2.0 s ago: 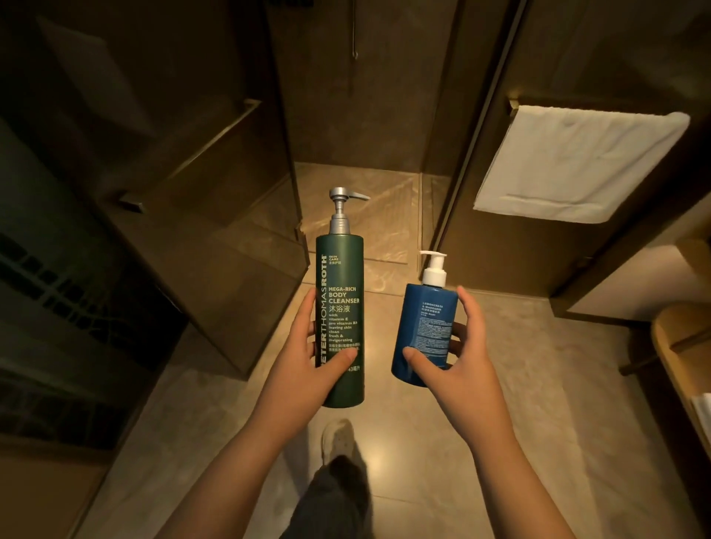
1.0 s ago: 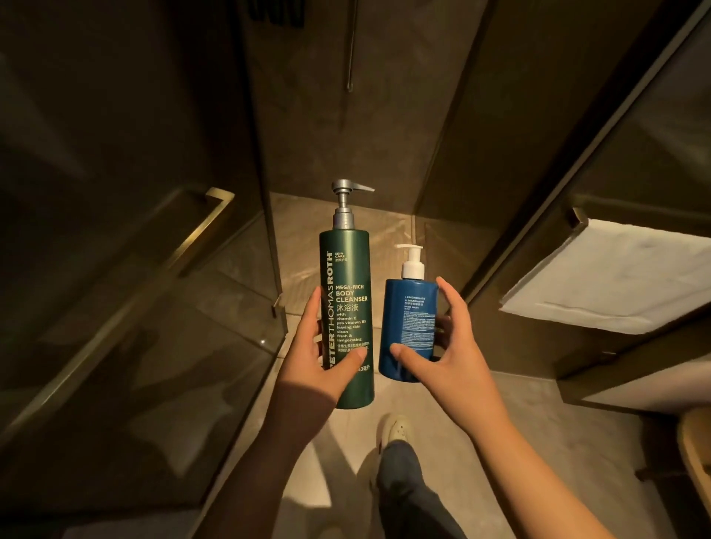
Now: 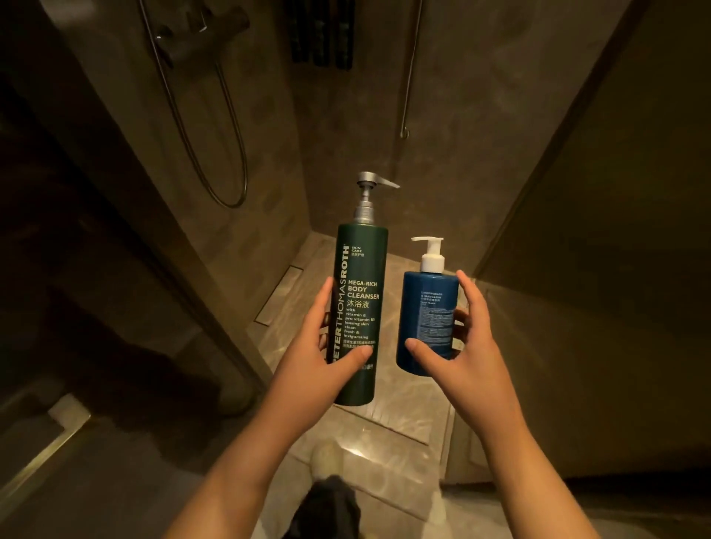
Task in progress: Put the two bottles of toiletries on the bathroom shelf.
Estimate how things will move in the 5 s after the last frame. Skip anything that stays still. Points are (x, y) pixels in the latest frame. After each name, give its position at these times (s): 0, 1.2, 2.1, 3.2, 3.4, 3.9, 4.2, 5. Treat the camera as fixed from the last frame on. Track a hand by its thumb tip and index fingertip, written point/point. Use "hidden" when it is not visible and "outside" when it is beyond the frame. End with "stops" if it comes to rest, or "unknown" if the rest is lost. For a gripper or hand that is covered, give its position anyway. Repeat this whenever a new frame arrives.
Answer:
green body cleanser pump bottle: (358, 306) (331, 57) outside outside outside outside outside outside
small blue pump bottle: (427, 318) (366, 60) outside outside outside outside outside outside
left hand: (370, 347)/(329, 274) (344, 89)/(311, 47) (203, 28)/outside outside outside outside outside outside
right hand: (407, 340)/(461, 270) (363, 80)/(376, 29) (218, 8)/outside outside outside outside outside outside

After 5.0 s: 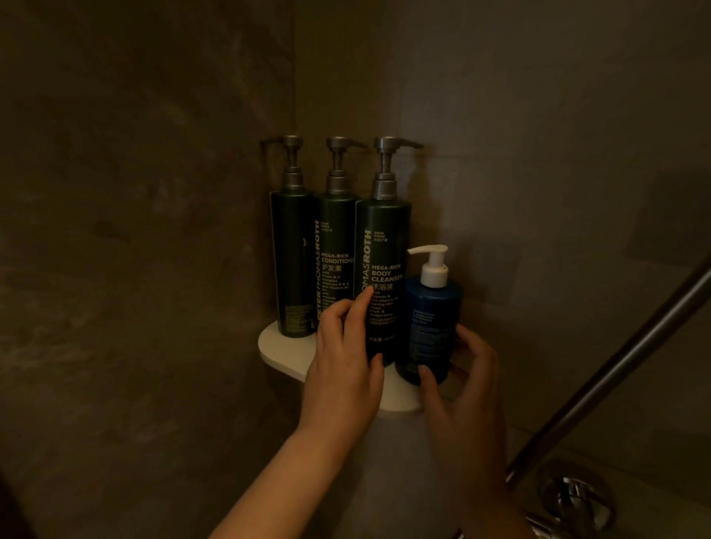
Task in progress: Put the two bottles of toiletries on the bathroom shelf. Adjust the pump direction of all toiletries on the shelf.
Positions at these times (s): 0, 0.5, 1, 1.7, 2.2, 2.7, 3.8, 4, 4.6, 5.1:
green shampoo pump bottle: (293, 258) (293, 258) (293, 258) (293, 258) (298, 257) (288, 261) (280, 275) (280, 276) (286, 275) (286, 271)
left hand: (382, 354)/(371, 286) (379, 351)/(376, 296) (341, 333)/(328, 288) (301, 296)/(267, 244) (301, 293)/(261, 242) (286, 305)/(235, 251) (308, 326)/(258, 277) (303, 323)/(258, 286) (310, 318)/(261, 276) (316, 321)/(264, 284)
right hand: (420, 367)/(455, 325) (423, 364)/(455, 324) (395, 352)/(429, 302) (303, 196)/(304, 151) (283, 144)/(293, 142) (281, 136)/(269, 132) (260, 148)/(227, 127) (258, 147)/(224, 128) (276, 151)/(237, 130) (285, 148)/(242, 109)

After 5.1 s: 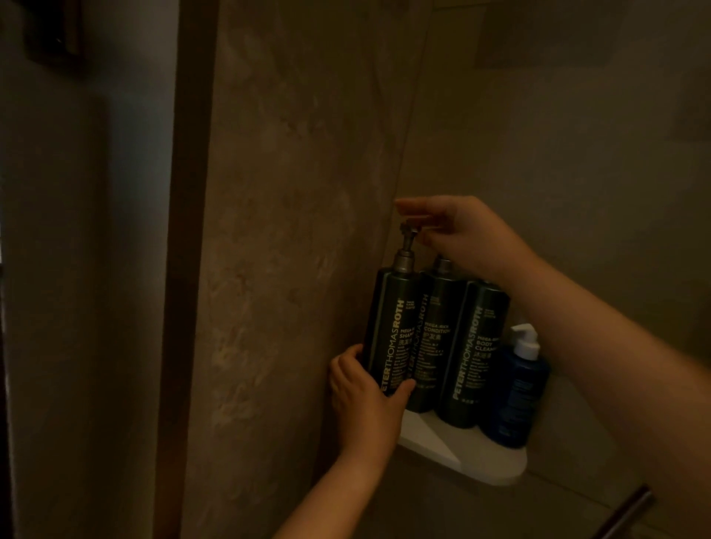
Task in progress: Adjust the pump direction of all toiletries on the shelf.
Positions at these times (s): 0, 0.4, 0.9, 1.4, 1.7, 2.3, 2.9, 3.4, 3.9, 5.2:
green shampoo pump bottle: (392, 335) (394, 334) (394, 334) (391, 333) (389, 331) (387, 326) (388, 320) stops
green conditioner pump bottle: (434, 337) (434, 337) (434, 337) (434, 337) (434, 337) (434, 337) (434, 337) (434, 337) (434, 335) (427, 350)
left hand: (413, 383)/(361, 344) (406, 378)/(366, 330) (406, 379)/(364, 333) (402, 379)/(362, 332) (399, 400)/(376, 344) (382, 404)/(388, 346) (395, 384)/(383, 342) (394, 387)/(381, 343) (408, 385)/(391, 341) (430, 402)/(395, 341)
right hand: (420, 235)/(392, 202) (421, 231)/(406, 223) (423, 228)/(408, 220) (419, 236)/(404, 221) (430, 231)/(401, 218) (422, 226)/(398, 219) (422, 228)/(398, 216) (442, 217)/(433, 205) (447, 229)/(437, 224) (459, 224)/(454, 232)

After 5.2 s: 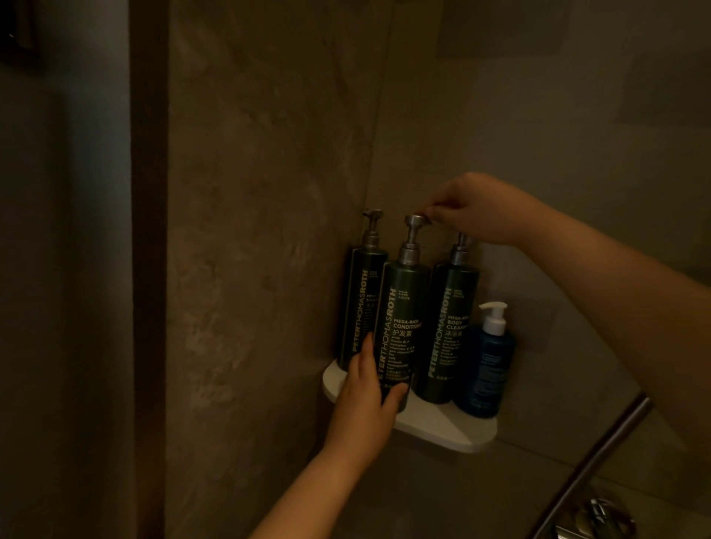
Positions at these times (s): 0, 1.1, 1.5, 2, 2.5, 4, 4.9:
green conditioner pump bottle: (400, 330) (400, 329) (400, 329) (396, 325) (394, 326) (392, 326) (400, 314)
left hand: (406, 380)/(371, 324) (406, 379)/(369, 325) (408, 379)/(370, 324) (406, 377)/(363, 329) (406, 375)/(361, 332) (390, 392)/(372, 338) (379, 365)/(378, 329)
right hand: (425, 209)/(421, 217) (439, 220)/(418, 215) (432, 226)/(414, 215) (420, 223)/(404, 211) (416, 221)/(402, 210) (411, 276)/(399, 258) (418, 264)/(405, 251)

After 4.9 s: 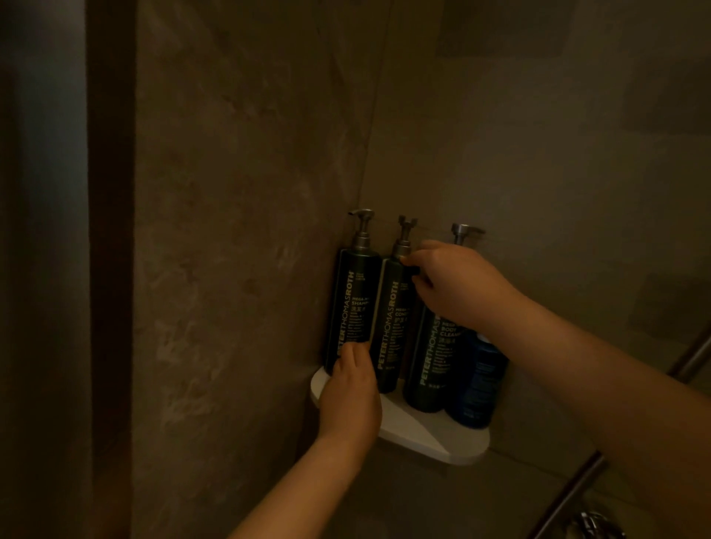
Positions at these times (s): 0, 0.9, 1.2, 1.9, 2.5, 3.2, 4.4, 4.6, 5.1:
left hand: (369, 373)/(370, 335) (409, 376)/(397, 337) (413, 377)/(400, 340) (449, 406)/(403, 334) (449, 406)/(401, 336) (449, 407)/(401, 336) (446, 403)/(393, 339) stops
right hand: (413, 269)/(399, 255) (468, 240)/(453, 221) (473, 236)/(453, 220) (455, 233)/(440, 223) (454, 202)/(455, 227) (476, 236)/(448, 219) (453, 236)/(443, 218) stops

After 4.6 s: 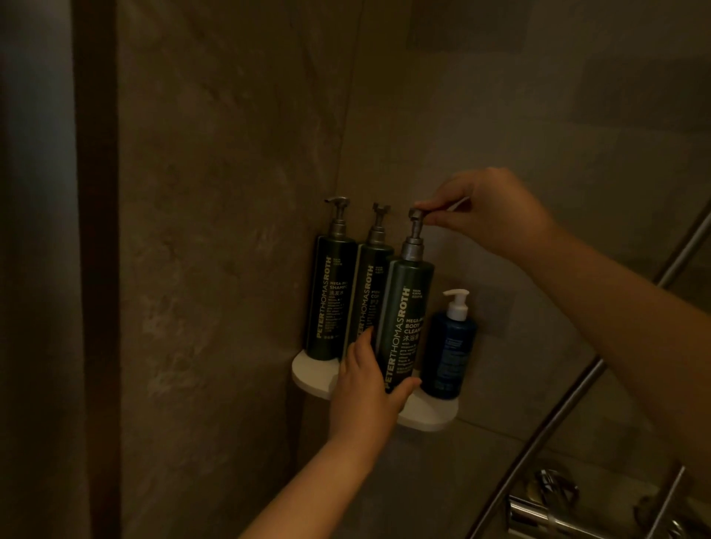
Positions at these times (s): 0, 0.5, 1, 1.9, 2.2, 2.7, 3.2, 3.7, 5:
green body cleanser pump bottle: (402, 327) (402, 327) (403, 328) (404, 315) (405, 311) stops
small blue pump bottle: (449, 352) (449, 352) (449, 352) (449, 352) (449, 352) (449, 352) (449, 350) (438, 369) (422, 368)
left hand: (419, 376)/(372, 320) (419, 375)/(370, 318) (423, 391)/(370, 321) (393, 390)/(399, 334) (388, 377)/(401, 333) (395, 372)/(401, 333) (404, 381)/(404, 346) (432, 397)/(410, 347) (428, 398)/(399, 338)
right hand: (424, 219)/(414, 203) (425, 219)/(417, 201) (435, 240)/(440, 200) (427, 272)/(427, 261) (429, 269)/(427, 258) (434, 267)/(425, 252) (460, 299)/(445, 294) (452, 303)/(436, 298) (441, 308)/(422, 296)

